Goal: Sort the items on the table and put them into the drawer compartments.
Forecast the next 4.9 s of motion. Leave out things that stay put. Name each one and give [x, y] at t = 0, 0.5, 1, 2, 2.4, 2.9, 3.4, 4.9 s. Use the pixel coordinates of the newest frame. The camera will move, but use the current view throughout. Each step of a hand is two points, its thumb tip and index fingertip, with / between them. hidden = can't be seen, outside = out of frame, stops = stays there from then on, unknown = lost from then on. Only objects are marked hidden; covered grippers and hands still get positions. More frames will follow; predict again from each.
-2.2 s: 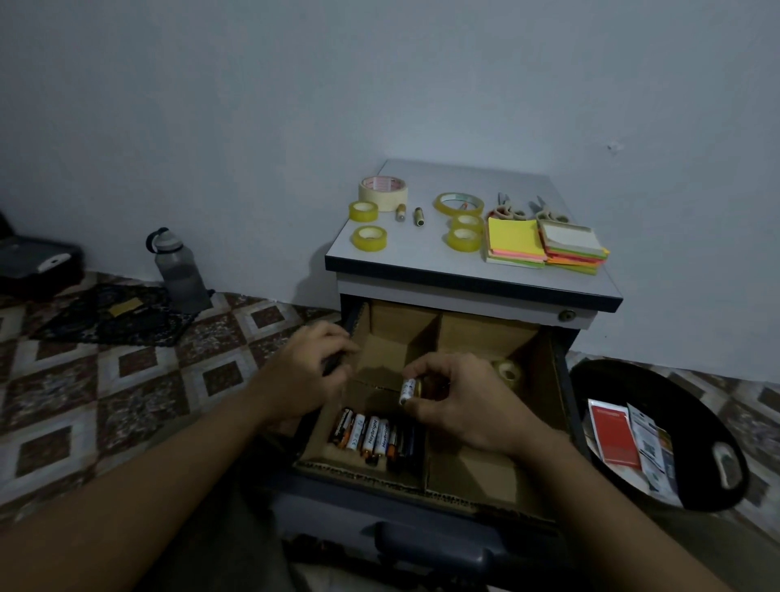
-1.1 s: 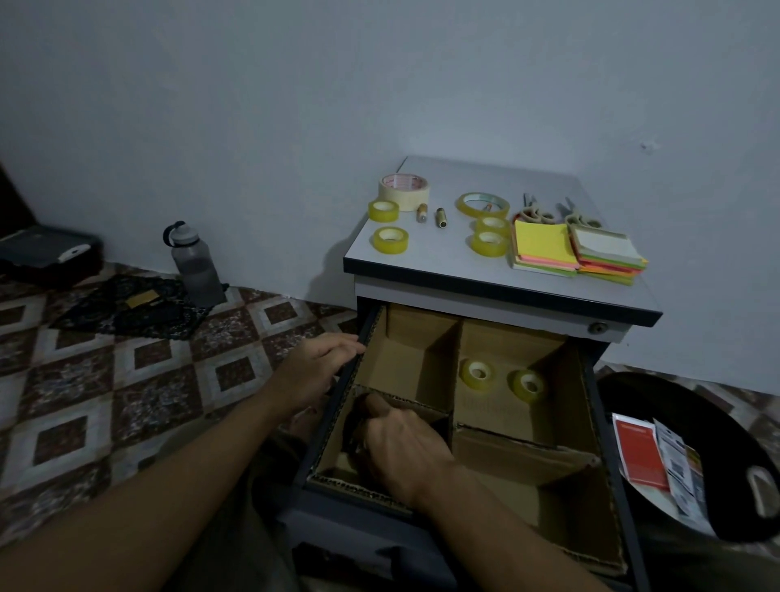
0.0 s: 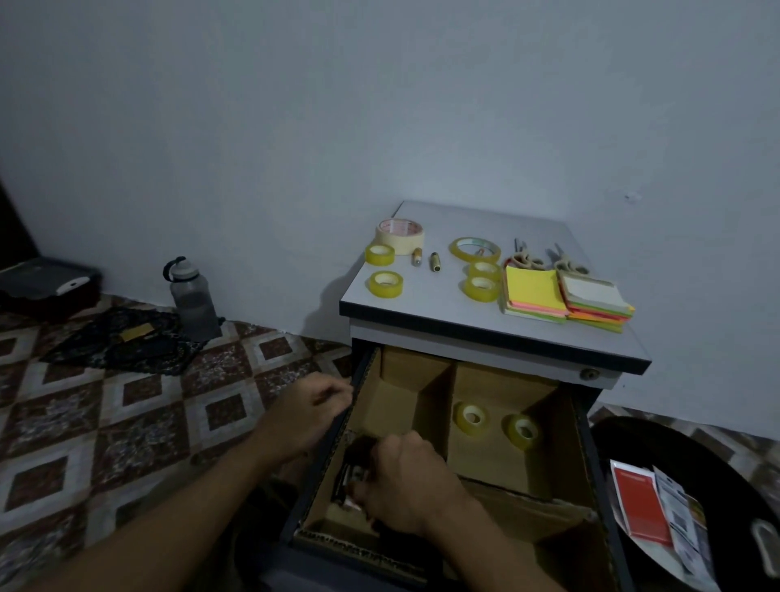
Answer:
pair of gold batteries: [425, 260] [425, 260] [425, 260] [443, 262] [445, 258] [434, 258] [400, 406] hidden
small dark battery: [479, 251] [479, 251] [479, 251] [479, 242] [478, 238] [496, 240] [479, 375] [458, 443]
left hand: [348, 392]/[358, 393] [396, 266]/[400, 253] [438, 265]/[437, 243] [449, 268]/[453, 253] [451, 264]/[456, 253] [444, 271]/[449, 253] [408, 424]/[417, 398] [409, 504]/[408, 479]
right hand: [353, 480]/[374, 473] [485, 312]/[491, 322] [493, 236]/[488, 232] [476, 251]/[473, 248] [483, 245]/[477, 236] [497, 251]/[487, 233] [477, 387]/[470, 362] [458, 454]/[450, 427]

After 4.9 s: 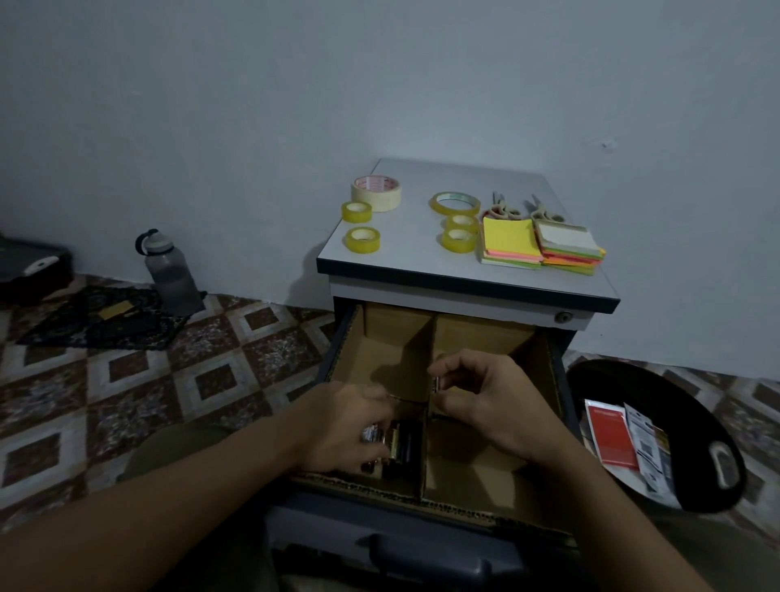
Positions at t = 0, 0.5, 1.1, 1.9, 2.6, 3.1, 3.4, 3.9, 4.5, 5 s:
small yellow tape roll: [362, 239] [362, 239] [362, 239] [362, 239] [362, 239] [365, 236] [364, 237] [358, 192] [359, 199] [365, 205]
small yellow tape roll: [458, 240] [458, 240] [458, 240] [458, 240] [458, 240] [457, 233] [456, 232] [464, 204] [460, 212] [457, 212]
left hand: [394, 444]/[393, 423] [329, 353]/[342, 353] [326, 349]/[339, 352] [328, 358]/[342, 359] [373, 244]/[367, 219] [381, 248]/[376, 223] [380, 247]/[375, 224] [371, 203]/[369, 183] [378, 208]/[367, 196] [377, 221]/[371, 196]
right hand: [437, 394]/[428, 370] [370, 438]/[366, 422] [358, 441]/[366, 430] [351, 434]/[364, 429] [456, 246]/[453, 231] [443, 236]/[453, 221] [442, 235]/[454, 225] [455, 206]/[459, 186] [445, 218]/[454, 197] [442, 223]/[452, 203]

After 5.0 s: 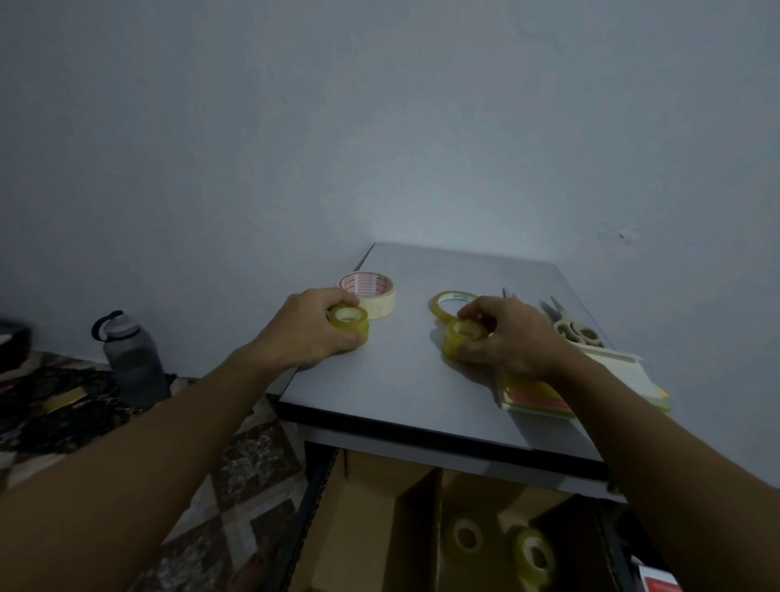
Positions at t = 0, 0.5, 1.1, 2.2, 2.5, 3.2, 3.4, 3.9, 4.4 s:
small yellow tape roll: [349, 317] [357, 321] [367, 322] [490, 545] [487, 525] [483, 531] stops
small yellow tape roll: [352, 332] [361, 337] [369, 340] [493, 567] [487, 544] [487, 552] [488, 554] [478, 552] [478, 552]
small yellow tape roll: [466, 331] [464, 333] [471, 324] [564, 553] [541, 535] [540, 540] [547, 544] stops
small yellow tape roll: [458, 348] [457, 350] [465, 343] [563, 583] [541, 561] stops
left hand: [364, 337]/[358, 303] [372, 342]/[366, 303] [385, 346]/[378, 304] [511, 587]/[508, 516] [493, 553]/[503, 501] [492, 558]/[493, 505] [494, 564]/[500, 511] [452, 521]/[459, 484] [387, 321]/[380, 293]
right hand: [447, 346]/[458, 316] [446, 344]/[457, 314] [459, 350]/[466, 306] [563, 587]/[567, 536] [535, 558]/[537, 511] [535, 557]/[527, 516] [543, 566]/[532, 521] [553, 553]/[542, 526] [494, 328]/[488, 313]

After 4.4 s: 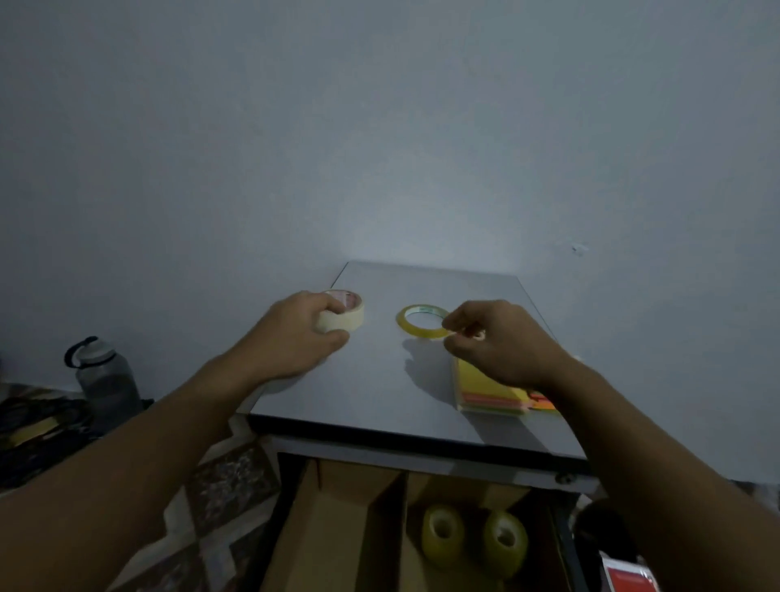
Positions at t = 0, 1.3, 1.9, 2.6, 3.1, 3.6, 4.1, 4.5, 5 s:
cream masking tape roll: [341, 310] [359, 321] [453, 511] outside outside outside stops
wide thin yellow tape ring: [425, 321] [452, 307] [538, 449] [555, 501] [534, 536] outside outside outside outside
left hand: [350, 334]/[345, 308] [348, 341]/[349, 332] [458, 575]/[462, 558] outside outside [376, 542]/[382, 535] [370, 551]/[377, 548] [375, 545]/[383, 537] [409, 528]/[419, 505]
right hand: [446, 336]/[442, 322] [471, 329]/[462, 328] [581, 516]/[562, 503] [606, 573]/[579, 550] outside/[544, 574] outside outside outside [504, 586]/[492, 577]

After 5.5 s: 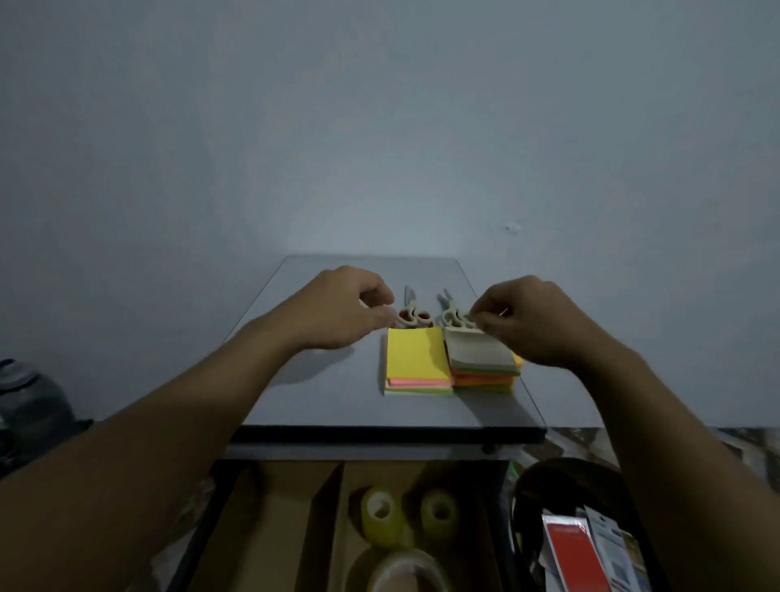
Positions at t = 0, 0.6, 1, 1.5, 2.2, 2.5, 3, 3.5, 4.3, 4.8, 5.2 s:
cream-handled scissors: [412, 311] [418, 310] [416, 306] [379, 273] [249, 459] [250, 551] [303, 552] [300, 561] hidden hidden [294, 555]
cream-handled scissors: [456, 314] [455, 307] [454, 306] [458, 272] [379, 434] [366, 473] [375, 491] [365, 499] [270, 564] [280, 560] [289, 576]
left hand: [394, 308]/[393, 302] [425, 324]/[427, 305] [425, 314]/[424, 300] [386, 283]/[393, 269] [235, 510]/[261, 461] outside/[259, 562] [286, 584]/[312, 540] [281, 568]/[305, 545] [218, 541]/[234, 500] [214, 533]/[236, 498] [202, 531]/[224, 493]
right hand: [481, 314]/[472, 318] [444, 319]/[450, 308] [447, 315]/[453, 308] [456, 276]/[450, 263] [393, 448]/[372, 415] [379, 499]/[356, 450] [385, 519]/[366, 468] [373, 527]/[352, 475] [265, 578]/[262, 536] [278, 575]/[293, 549] [287, 580]/[277, 533]

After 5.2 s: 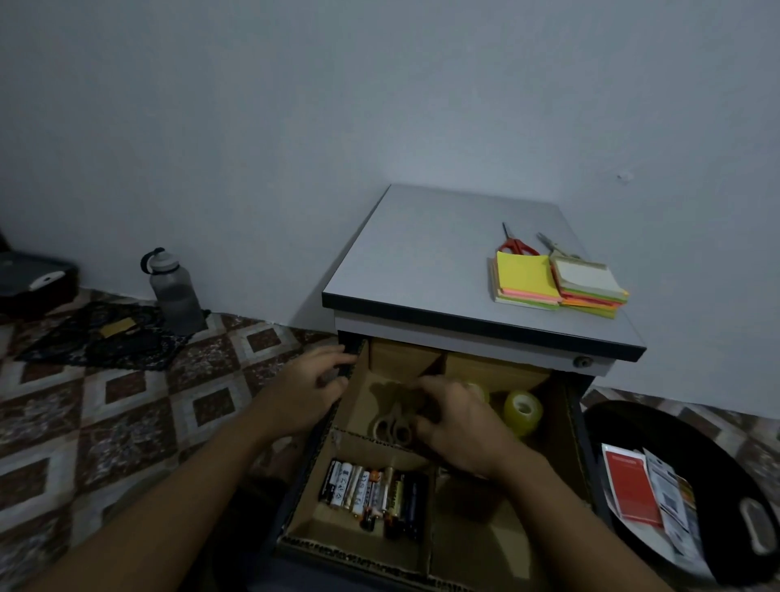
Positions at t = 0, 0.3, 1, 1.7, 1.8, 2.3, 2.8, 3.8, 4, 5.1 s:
red-handled scissors: [513, 243] [513, 243] [513, 243] [506, 240] [501, 240] [488, 202] [442, 213] [385, 418] [400, 420] [367, 424]
cream-handled scissors: [555, 248] [555, 248] [555, 248] [564, 249] [565, 250] [577, 217] [555, 225] [493, 340] [492, 346] [395, 408]
left hand: [344, 376]/[357, 355] [375, 320]/[388, 303] [519, 225]/[518, 216] [499, 250]/[511, 237] [498, 249]/[507, 236] [486, 204]/[498, 197] [438, 214]/[459, 196] [392, 411]/[408, 396] [396, 417]/[418, 410] [344, 377]/[360, 366]
right hand: [411, 417]/[401, 387] [467, 366]/[452, 332] [595, 231]/[584, 224] [568, 252]/[563, 245] [571, 253]/[566, 245] [579, 220]/[575, 216] [565, 238]/[557, 216] [510, 361]/[497, 334] [507, 366]/[495, 341] [390, 404]/[399, 406]

